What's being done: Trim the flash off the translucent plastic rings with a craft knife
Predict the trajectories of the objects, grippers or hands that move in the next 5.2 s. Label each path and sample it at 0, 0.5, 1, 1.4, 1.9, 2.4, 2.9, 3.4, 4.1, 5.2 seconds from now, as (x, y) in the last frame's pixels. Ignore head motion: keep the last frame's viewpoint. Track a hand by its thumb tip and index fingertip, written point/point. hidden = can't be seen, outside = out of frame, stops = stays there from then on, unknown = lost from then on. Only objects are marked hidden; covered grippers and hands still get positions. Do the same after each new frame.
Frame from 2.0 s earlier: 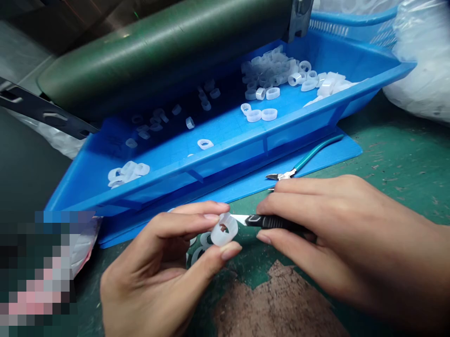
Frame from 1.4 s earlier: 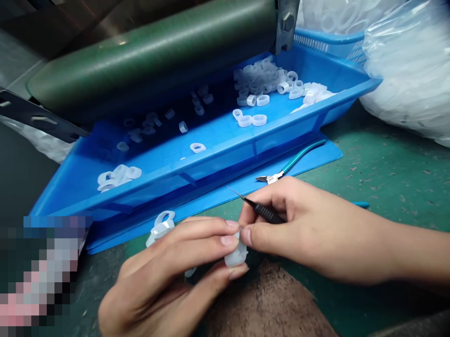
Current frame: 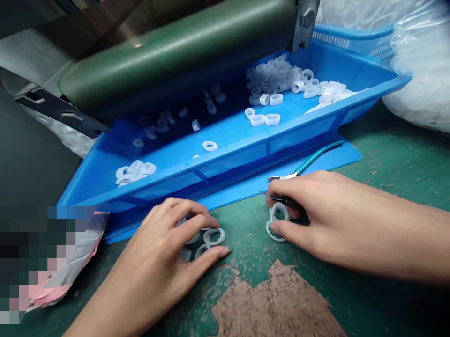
black craft knife: (287, 201) (282, 208) (287, 200) (283, 219) (279, 221) (279, 222) (276, 223) (279, 222) (282, 223) (279, 219)
translucent plastic ring: (214, 237) (241, 247) (238, 239) (229, 226) (230, 230) (231, 231) (229, 233) (231, 234) (230, 235) (228, 228)
left hand: (227, 239)/(221, 230) (259, 257)/(246, 238) (244, 247)/(238, 227) (240, 234)/(229, 214) (237, 237)/(228, 219) (238, 236)/(220, 221) (239, 238)/(214, 226) (238, 238)/(215, 228) (243, 240)/(210, 233) (238, 234)/(218, 225)
right hand: (272, 219)/(282, 221) (248, 245)/(262, 255) (246, 224)/(265, 239) (267, 226)/(275, 242) (270, 228)/(262, 237) (274, 233)/(267, 242) (273, 235)/(273, 243) (276, 232)/(275, 239) (273, 228)/(271, 238) (271, 225)/(273, 235)

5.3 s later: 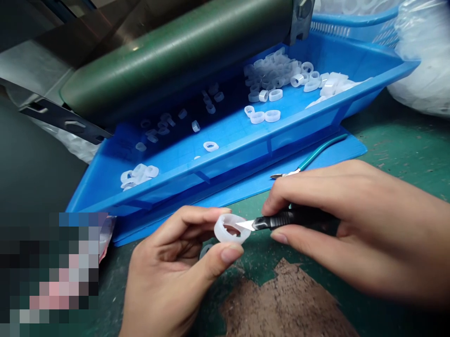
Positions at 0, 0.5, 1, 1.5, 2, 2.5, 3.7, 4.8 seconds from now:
black craft knife: (284, 220) (282, 222) (281, 220) (281, 205) (293, 203) (293, 214) (294, 193) (289, 198)
translucent plastic ring: (232, 228) (235, 234) (234, 230) (232, 224) (250, 242) (257, 244) stops
left hand: (241, 234)/(219, 224) (246, 241)/(222, 228) (242, 236)/(222, 226) (239, 228)/(227, 224) (257, 250)/(236, 230) (270, 251)/(256, 234) (264, 251)/(249, 234) (264, 250)/(246, 232)
right hand: (276, 225)/(278, 238) (282, 226)/(276, 237) (242, 225)/(243, 218) (277, 205)/(272, 217) (252, 232)/(263, 246) (266, 239)/(278, 255) (274, 227)/(277, 247) (270, 236)/(275, 246)

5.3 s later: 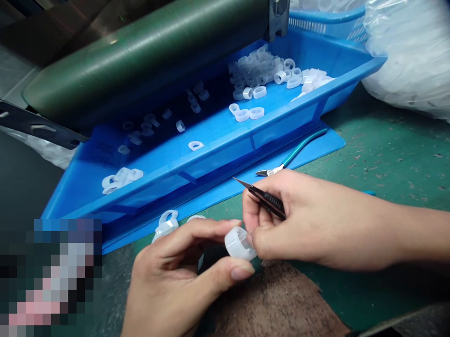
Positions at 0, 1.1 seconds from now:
black craft knife: (267, 200) (282, 195)
translucent plastic ring: (240, 244) (219, 223)
left hand: (255, 253)/(233, 232) (236, 229)/(212, 214)
right hand: (247, 256)/(260, 244) (257, 215)/(250, 213)

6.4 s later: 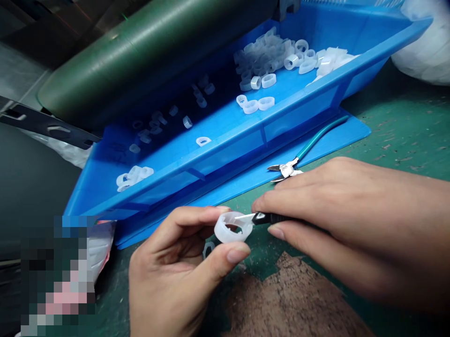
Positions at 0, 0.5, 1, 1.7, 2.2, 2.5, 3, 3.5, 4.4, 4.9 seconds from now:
black craft knife: hidden (275, 219) (276, 218) (284, 195) (280, 216) (280, 216) stops
left hand: (252, 236)/(220, 220) (252, 238)/(221, 219) (249, 235)/(225, 220) (249, 236)/(229, 219) (249, 234)/(227, 215) (254, 233)/(231, 215) (256, 233)/(229, 218) (255, 232)/(228, 217) (260, 229)/(228, 216) (257, 232)/(229, 217)

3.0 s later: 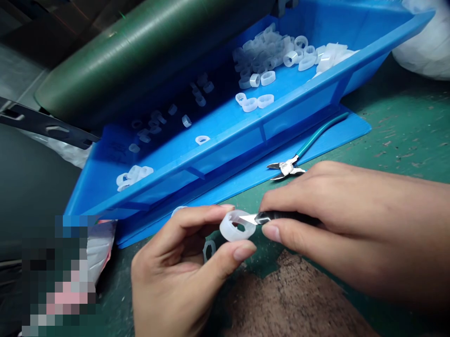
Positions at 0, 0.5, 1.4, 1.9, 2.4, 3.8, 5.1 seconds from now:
black craft knife: (280, 216) (279, 217) (278, 217) (277, 216) (277, 217) (277, 201) (276, 195)
translucent plastic ring: (238, 226) (237, 226) (236, 226) (236, 226) (237, 226) (250, 235) (253, 234)
left hand: (256, 231)/(228, 217) (254, 231)/(227, 215) (260, 227)/(227, 214) (257, 231)/(228, 215) (256, 236)/(231, 214) (273, 240)/(242, 219) (269, 240)/(251, 219)
right hand: (270, 230)/(270, 239) (275, 227)/(270, 245) (280, 223)/(256, 234) (273, 233)/(256, 234) (284, 228)/(257, 237) (255, 222)/(277, 248) (258, 217)/(289, 239)

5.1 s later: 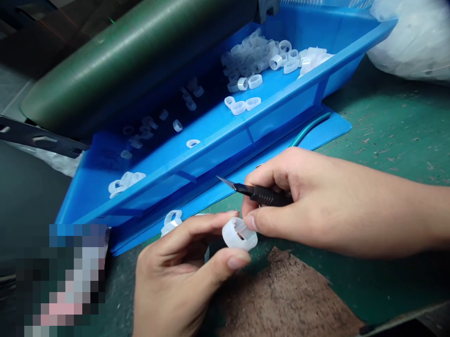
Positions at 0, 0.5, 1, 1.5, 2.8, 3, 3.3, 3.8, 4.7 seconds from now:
black craft knife: (262, 195) (258, 197) (264, 186) (264, 188) (258, 220) (259, 219) (261, 204) (259, 204) (289, 160)
translucent plastic ring: (240, 234) (245, 238) (239, 234) (234, 231) (217, 226) (220, 223) (220, 223) (245, 244) (245, 194)
left hand: (256, 239)/(237, 220) (265, 242)/(238, 226) (257, 242)/(233, 222) (244, 236)/(230, 220) (221, 229)/(213, 220) (223, 225)/(217, 218) (224, 223)/(215, 219) (244, 244)/(248, 237) (211, 224)/(211, 216)
right hand: (246, 218)/(272, 236) (243, 235)/(268, 239) (242, 227)/(254, 239) (256, 217)/(253, 234) (256, 233)/(242, 229) (255, 241)/(246, 230) (252, 219)/(247, 220) (246, 236)/(263, 239) (254, 182)/(257, 179)

